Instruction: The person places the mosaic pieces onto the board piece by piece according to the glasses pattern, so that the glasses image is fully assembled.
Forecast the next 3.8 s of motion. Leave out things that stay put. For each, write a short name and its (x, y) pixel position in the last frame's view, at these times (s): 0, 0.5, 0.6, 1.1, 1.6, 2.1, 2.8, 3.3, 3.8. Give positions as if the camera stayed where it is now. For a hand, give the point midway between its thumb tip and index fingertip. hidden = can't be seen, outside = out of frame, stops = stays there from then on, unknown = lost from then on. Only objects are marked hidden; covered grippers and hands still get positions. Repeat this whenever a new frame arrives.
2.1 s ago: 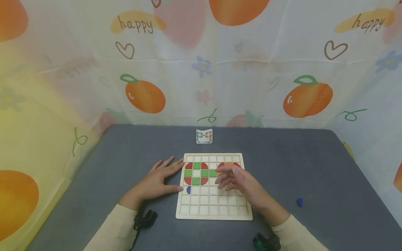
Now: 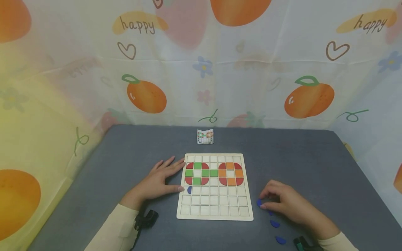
blue semicircle mosaic piece: (259, 203) (257, 197) (256, 196) (249, 196) (225, 200) (200, 202) (188, 199) stops
right hand: (255, 202) (253, 198) (252, 198) (244, 197) (222, 200) (197, 202) (185, 199) stops

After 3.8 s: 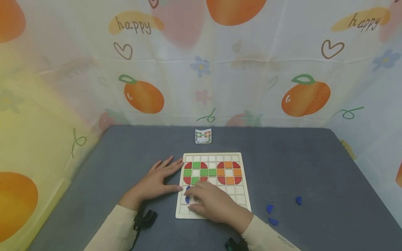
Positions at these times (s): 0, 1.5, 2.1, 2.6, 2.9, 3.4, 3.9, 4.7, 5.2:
blue semicircle mosaic piece: (269, 208) (269, 208) (269, 208) (269, 208) (266, 206) (265, 202) (263, 198) (249, 197) (227, 200)
right hand: (184, 201) (254, 171) (261, 179) (260, 201) (261, 205) (259, 202) (258, 197) (241, 197) (222, 201)

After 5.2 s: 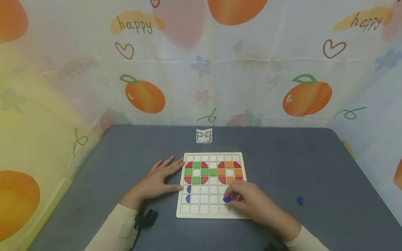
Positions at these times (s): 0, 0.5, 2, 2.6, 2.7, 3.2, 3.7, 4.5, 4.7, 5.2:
blue semicircle mosaic piece: (227, 199) (208, 204) (193, 207) stops
right hand: (223, 201) (204, 205) (192, 209) (191, 209) (191, 207) (206, 187) (243, 176) (262, 201) (264, 206) (265, 217)

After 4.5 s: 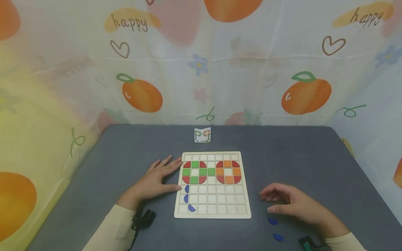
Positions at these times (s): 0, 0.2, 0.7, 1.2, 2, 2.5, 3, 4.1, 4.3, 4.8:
blue semicircle mosaic piece: (273, 221) (273, 221) (272, 221) (269, 210) (261, 195) (252, 186) (240, 181) (237, 189) stops
right hand: (260, 200) (262, 206) (264, 216) (261, 209) (255, 194) (246, 186) (235, 181) (237, 188) (236, 189) (244, 173)

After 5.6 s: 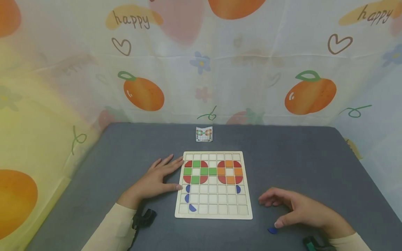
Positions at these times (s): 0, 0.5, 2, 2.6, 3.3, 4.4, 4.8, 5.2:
blue semicircle mosaic piece: (273, 230) (268, 225) (269, 212) (264, 199) (246, 194) (239, 199) stops
right hand: (262, 208) (261, 220) (261, 212) (259, 199) (243, 192) (237, 200) (242, 195) (266, 176)

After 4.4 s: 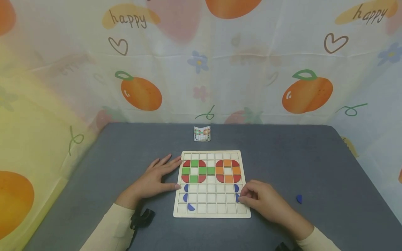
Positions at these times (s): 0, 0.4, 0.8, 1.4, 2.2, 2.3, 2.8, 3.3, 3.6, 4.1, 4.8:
blue semicircle mosaic piece: (300, 199) (300, 199) (300, 199) (300, 199) (298, 196) (297, 195) (292, 183) (267, 188) (247, 196) (233, 207) (232, 207)
right hand: (236, 199) (241, 194) (264, 175) (292, 182) (291, 196) (291, 195) (284, 184) (261, 189) (241, 198) (227, 211) (228, 209)

